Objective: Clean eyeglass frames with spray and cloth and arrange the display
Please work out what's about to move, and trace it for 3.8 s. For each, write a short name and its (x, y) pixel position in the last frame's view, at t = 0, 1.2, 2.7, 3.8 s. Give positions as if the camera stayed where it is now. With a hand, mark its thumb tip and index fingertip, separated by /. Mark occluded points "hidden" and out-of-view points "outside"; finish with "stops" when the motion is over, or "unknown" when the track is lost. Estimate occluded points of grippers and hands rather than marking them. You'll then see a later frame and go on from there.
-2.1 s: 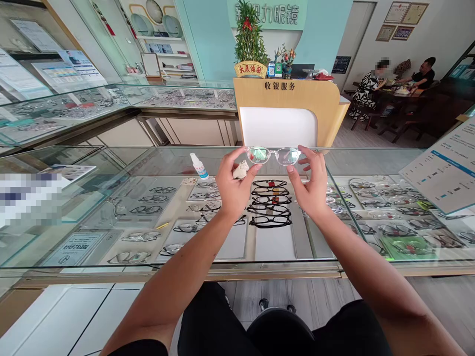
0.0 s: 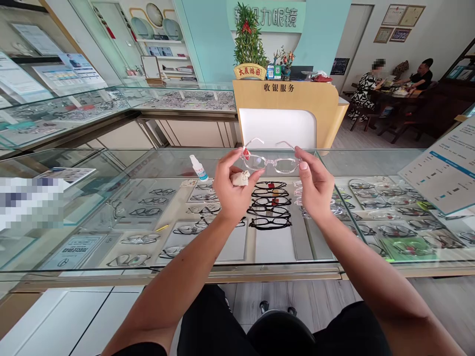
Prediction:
clear pink-tinted eyeglasses: (271, 162) (276, 166) (285, 184) (338, 196)
crumpled off-white cleaning cloth: (240, 178) (251, 180) (257, 181) (314, 207)
left hand: (263, 172)/(241, 153) (270, 176)/(256, 155) (281, 188)/(269, 165) (344, 216)/(330, 211)
right hand: (301, 164)/(293, 151) (288, 169)/(284, 166) (287, 184)/(289, 183) (340, 210)/(336, 208)

